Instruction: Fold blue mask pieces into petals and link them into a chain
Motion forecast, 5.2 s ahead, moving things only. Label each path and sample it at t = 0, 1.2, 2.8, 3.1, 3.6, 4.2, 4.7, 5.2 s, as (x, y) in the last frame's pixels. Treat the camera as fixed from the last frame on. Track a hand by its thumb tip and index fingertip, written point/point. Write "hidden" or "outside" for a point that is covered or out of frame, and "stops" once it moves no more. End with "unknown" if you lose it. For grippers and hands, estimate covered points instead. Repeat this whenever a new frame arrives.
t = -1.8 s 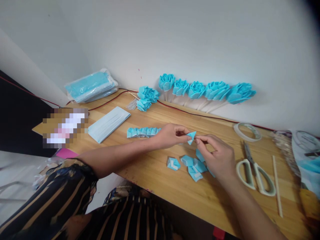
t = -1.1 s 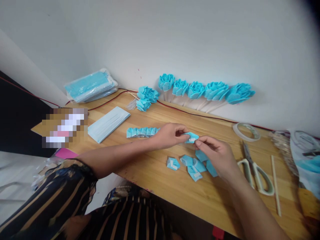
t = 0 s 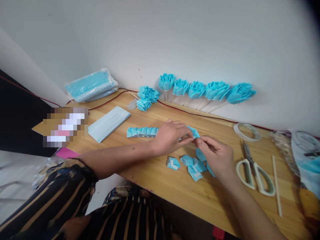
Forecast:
folded blue mask petal: (195, 134) (191, 132) (200, 127) (199, 127) (204, 127) (200, 129) (196, 135) (194, 142)
chain of linked blue petals: (150, 132) (150, 132) (150, 132) (150, 132) (180, 136) (151, 133) stops
left hand: (194, 139)/(190, 138) (186, 140)/(186, 141) (140, 114)/(135, 119) (146, 123)/(147, 122) (179, 134)/(184, 124) (142, 117)/(147, 118) (192, 133)/(188, 135) (191, 142)/(187, 143)
right hand: (197, 139)/(192, 142) (196, 142)/(190, 141) (206, 134)/(202, 134) (205, 134)/(202, 133) (209, 133)/(206, 132) (205, 136)/(202, 135) (202, 140)/(198, 141) (200, 139)/(199, 128)

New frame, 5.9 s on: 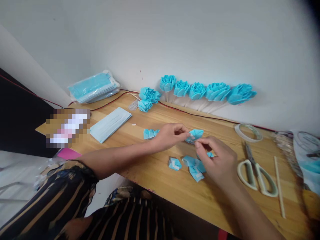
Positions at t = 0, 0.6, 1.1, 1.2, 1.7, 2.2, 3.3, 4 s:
right hand: (199, 143)/(197, 145) (195, 142)/(194, 144) (196, 142)/(194, 144) (196, 143)/(194, 144) (197, 143)/(194, 146) (203, 138)/(202, 136) (197, 139)/(199, 145) (194, 142)/(197, 148)

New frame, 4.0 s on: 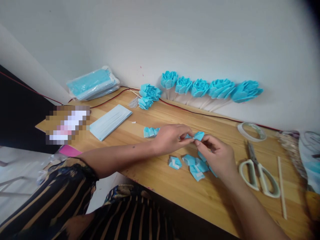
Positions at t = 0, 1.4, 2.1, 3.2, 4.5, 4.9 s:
left hand: (194, 140)/(192, 138) (189, 131)/(191, 129) (193, 139)/(192, 139) (190, 138)/(188, 138) (190, 135)/(188, 137) (191, 141)/(190, 140)

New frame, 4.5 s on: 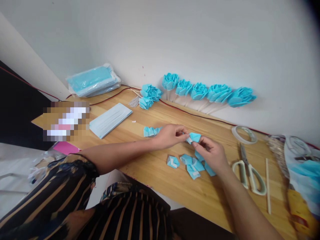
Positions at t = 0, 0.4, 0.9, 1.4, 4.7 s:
folded blue mask petal: (194, 137) (195, 137) (195, 138) (193, 138) (144, 145)
left hand: (189, 136)/(186, 138) (189, 142)/(188, 140) (188, 142)/(187, 140) (185, 139)/(187, 141) (147, 146)/(142, 144)

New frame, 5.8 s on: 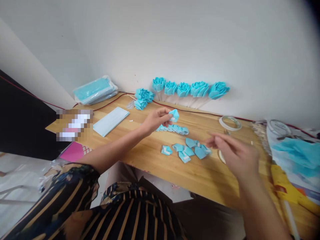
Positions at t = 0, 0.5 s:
folded blue mask petal: (174, 115) (184, 121)
left hand: (176, 116)/(171, 118) (184, 120)/(182, 121)
right hand: (213, 140)/(206, 135) (191, 121)/(186, 126)

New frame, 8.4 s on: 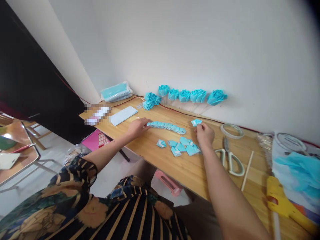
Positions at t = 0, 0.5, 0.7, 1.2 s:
chain of linked blue petals: (166, 126) (173, 125) stops
left hand: (150, 127)/(152, 123) (162, 120)/(164, 116) (167, 116)/(168, 114) (173, 118)/(175, 120)

